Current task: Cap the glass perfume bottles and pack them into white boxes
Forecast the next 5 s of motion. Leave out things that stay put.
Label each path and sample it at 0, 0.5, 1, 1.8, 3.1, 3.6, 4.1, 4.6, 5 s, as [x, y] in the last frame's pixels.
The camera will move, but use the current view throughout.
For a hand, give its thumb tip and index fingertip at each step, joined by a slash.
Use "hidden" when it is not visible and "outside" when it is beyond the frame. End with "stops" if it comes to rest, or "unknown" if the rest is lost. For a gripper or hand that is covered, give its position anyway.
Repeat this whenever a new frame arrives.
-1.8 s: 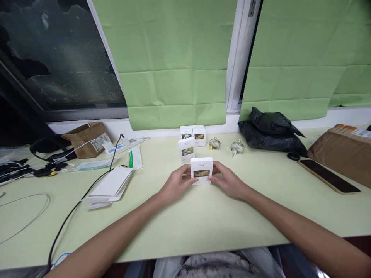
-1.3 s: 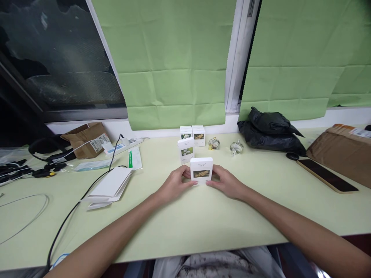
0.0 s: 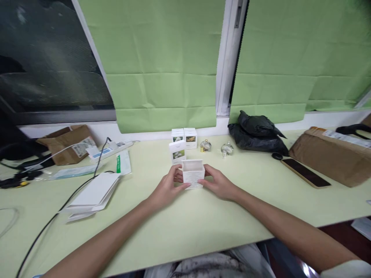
white box with brown picture: [193, 175] [197, 173] [197, 174] [194, 175] [192, 175] [197, 155] [188, 152] [185, 153] [185, 152]
white box with green picture: [177, 152] [177, 152] [177, 152] [177, 152] [177, 152] [177, 152] [167, 156] stops
left hand: [190, 184]/[186, 171] [190, 183]/[190, 177] [190, 185]/[190, 177] [188, 184]/[182, 165] [190, 185]/[191, 171] [179, 164]/[169, 151] [168, 162]/[164, 156] [169, 165]/[164, 157] [162, 166]/[148, 149]
right hand: [199, 181]/[195, 171] [199, 182]/[197, 174] [198, 183]/[198, 176] [200, 184]/[202, 166] [198, 180]/[201, 171] [202, 159]/[201, 153] [192, 156]/[193, 152] [189, 161]/[190, 154] [191, 165]/[194, 152]

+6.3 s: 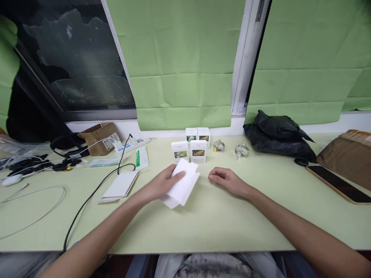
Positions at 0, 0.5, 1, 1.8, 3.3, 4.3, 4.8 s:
white folding cardboard insert: [181, 182] [201, 175] [202, 174] [206, 173] [204, 169] [205, 170] [203, 173]
left hand: [186, 173]/[184, 170] [199, 166]/[198, 165] [199, 168]/[197, 172] [200, 168]/[204, 170] [204, 174]/[202, 166] stops
right hand: [211, 177]/[210, 180] [211, 174]/[206, 176] [214, 171]/[213, 177] [215, 172]/[217, 174] [214, 175]/[214, 164] [218, 170]/[215, 170] [212, 180]/[211, 176]

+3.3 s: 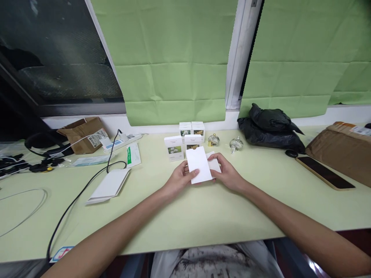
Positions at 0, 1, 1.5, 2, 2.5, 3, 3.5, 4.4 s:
white folding cardboard insert: [199, 164] [200, 165] [198, 168] [200, 161] [200, 162] [198, 172] stops
left hand: [199, 169]/[197, 161] [199, 171]/[199, 160] [199, 170]/[198, 163] [197, 166]/[201, 164] [197, 168]/[200, 165] [197, 170]/[188, 159] [199, 174]/[192, 161] [127, 176]/[109, 181]
right hand: [209, 170]/[209, 159] [213, 165]/[210, 165] [207, 175]/[206, 171] [212, 164]/[208, 165] [211, 167]/[209, 167] [207, 169]/[206, 164] [206, 173]/[210, 175] [211, 164]/[215, 172]

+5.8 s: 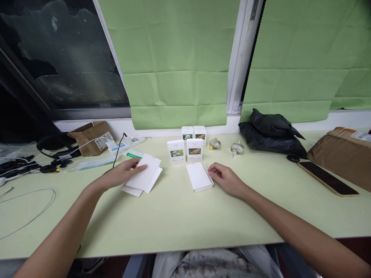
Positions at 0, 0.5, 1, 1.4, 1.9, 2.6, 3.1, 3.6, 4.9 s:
white folding cardboard insert: [144, 174] [147, 167] [178, 177] [200, 173] [203, 178] [206, 178] [203, 173] [199, 168] [201, 163]
left hand: [147, 167]/[144, 167] [151, 157]/[147, 161] [176, 165]/[179, 169] [188, 163]/[193, 165] [191, 167]/[198, 166] [194, 170]/[197, 168] [187, 164]/[193, 166] [182, 161]/[190, 161] [195, 173]/[197, 167]
right hand: [210, 173]/[209, 174] [210, 174]/[209, 174] [209, 175]/[207, 174] [213, 169]/[208, 174] [208, 177]/[204, 171] [211, 168]/[212, 174] [217, 162]/[214, 153] [208, 176]/[209, 172] [205, 182]/[203, 169]

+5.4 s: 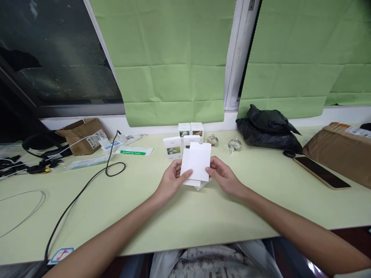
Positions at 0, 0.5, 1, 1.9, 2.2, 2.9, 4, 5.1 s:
white folding cardboard insert: [197, 162] [193, 167] [192, 166] [197, 172] [194, 168] [198, 162] [197, 162] [202, 157]
left hand: [193, 170]/[188, 162] [186, 166]/[191, 162] [182, 162]/[188, 161] [193, 173]/[196, 165] [190, 169]/[191, 163] [195, 182]/[186, 155] [193, 178]/[185, 154] [176, 156]/[159, 144]
right hand: [208, 171]/[203, 166] [207, 169]/[203, 163] [213, 163]/[206, 152] [204, 175]/[208, 168] [207, 171]/[209, 159] [211, 166]/[213, 163] [210, 167]/[211, 169] [208, 166]/[213, 167]

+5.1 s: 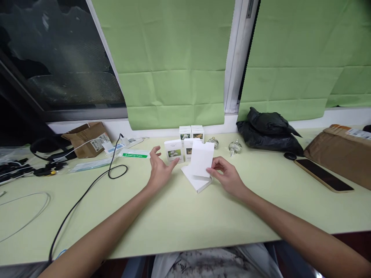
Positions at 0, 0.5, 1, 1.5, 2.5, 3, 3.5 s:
white box with green picture: [173, 151] [175, 149] [167, 156] [175, 174] [196, 175] stops
white folding cardboard insert: [202, 159] [200, 160] [200, 160] [199, 161] [207, 154] [203, 154] [199, 148]
left hand: [177, 159]/[161, 147] [183, 149]/[172, 138] [168, 154]/[161, 143] [173, 178]/[170, 161] [192, 164]/[195, 155] [184, 163]/[191, 154] [185, 167]/[181, 163]
right hand: [208, 168]/[213, 169] [208, 170]/[212, 171] [208, 169]/[212, 170] [207, 170]/[210, 157] [212, 163]/[210, 151] [210, 164]/[209, 150] [206, 158]/[205, 145]

